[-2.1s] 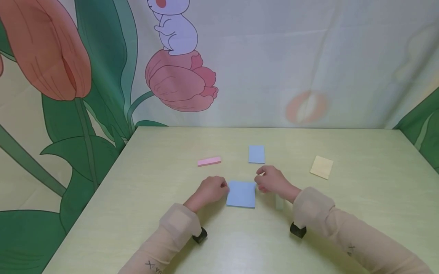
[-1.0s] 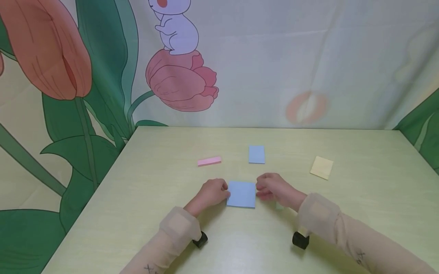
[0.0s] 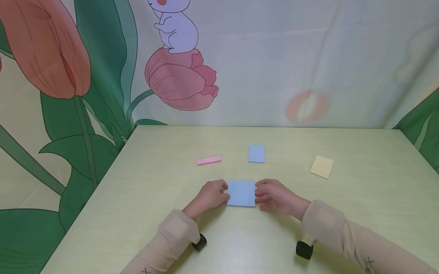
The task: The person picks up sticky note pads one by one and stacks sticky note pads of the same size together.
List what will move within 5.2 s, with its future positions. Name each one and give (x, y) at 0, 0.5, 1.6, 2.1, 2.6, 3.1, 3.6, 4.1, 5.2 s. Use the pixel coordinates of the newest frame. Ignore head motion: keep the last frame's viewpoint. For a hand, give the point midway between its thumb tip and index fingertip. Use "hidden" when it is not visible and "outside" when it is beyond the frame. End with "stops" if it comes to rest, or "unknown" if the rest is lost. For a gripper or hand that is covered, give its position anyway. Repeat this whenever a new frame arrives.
left hand: (222, 186) (223, 186) (223, 187) (222, 186) (223, 179) (227, 176) (231, 173) (237, 168) (242, 160)
right hand: (247, 183) (247, 184) (247, 184) (253, 179) (259, 175) (261, 170) (260, 167) (259, 159) (255, 152)

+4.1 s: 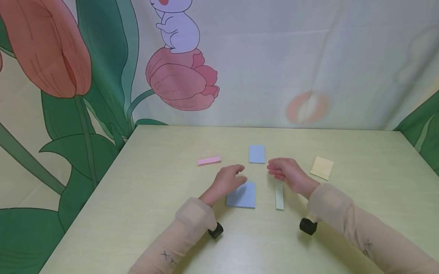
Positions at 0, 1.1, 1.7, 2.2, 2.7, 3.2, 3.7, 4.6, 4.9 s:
small blue rectangular sticky note pad: (257, 155) (257, 155) (257, 155) (257, 155) (257, 155) (256, 158) (258, 161) (259, 165) (260, 166)
left hand: (238, 169) (243, 160) (242, 161) (243, 162) (244, 164) (242, 165) (243, 168) (242, 176) (242, 177)

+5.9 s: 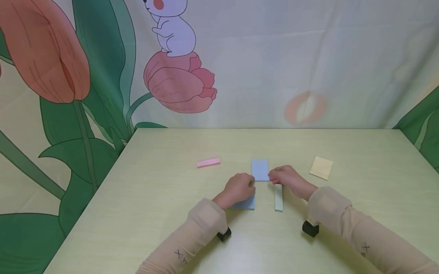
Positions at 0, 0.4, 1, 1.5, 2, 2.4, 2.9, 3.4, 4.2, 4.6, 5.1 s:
left hand: (242, 182) (243, 183) (245, 181) (255, 185) (257, 193) (258, 193) (250, 169) (245, 170) (244, 176) (247, 171) (254, 172)
right hand: (258, 170) (259, 170) (269, 172) (271, 178) (269, 180) (269, 179) (266, 165) (261, 163) (260, 164) (266, 162) (273, 161)

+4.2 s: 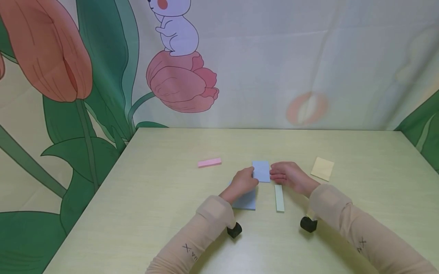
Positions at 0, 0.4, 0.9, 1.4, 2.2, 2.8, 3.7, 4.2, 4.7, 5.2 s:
left hand: (246, 175) (248, 170) (255, 171) (268, 174) (279, 178) (285, 179) (289, 184) (292, 184) (293, 180) (294, 181)
right hand: (262, 164) (267, 161) (274, 160) (281, 160) (289, 157) (295, 155) (298, 156) (299, 156) (299, 156) (299, 160)

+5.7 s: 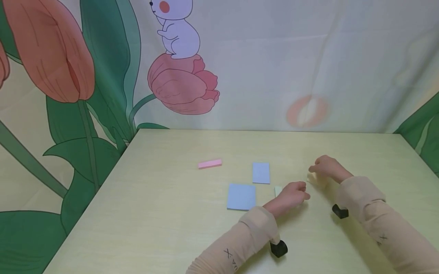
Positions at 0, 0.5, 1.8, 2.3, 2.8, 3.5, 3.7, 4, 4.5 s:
yellow sticky note pad: (318, 178) (318, 181) (315, 184) (312, 183) stops
left hand: (293, 184) (294, 184) (292, 183) (288, 183) (284, 179) (283, 178) (283, 178) (284, 183) (285, 189)
right hand: (298, 166) (297, 168) (304, 169) (303, 172) (304, 173) (305, 175) (305, 176) (305, 177) (306, 179)

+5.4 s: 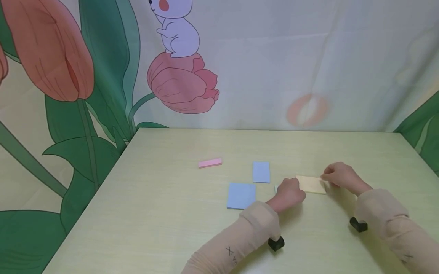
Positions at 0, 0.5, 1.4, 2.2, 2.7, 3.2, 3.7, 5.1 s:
yellow sticky note pad: (311, 184) (310, 185) (310, 184) (311, 183) (312, 182) (312, 178) (309, 176) (290, 175)
left hand: (285, 189) (282, 191) (284, 191) (284, 191) (284, 191) (283, 185) (272, 177) (245, 171)
right hand: (306, 173) (299, 176) (299, 181) (302, 181) (302, 179) (303, 177) (302, 175) (285, 176)

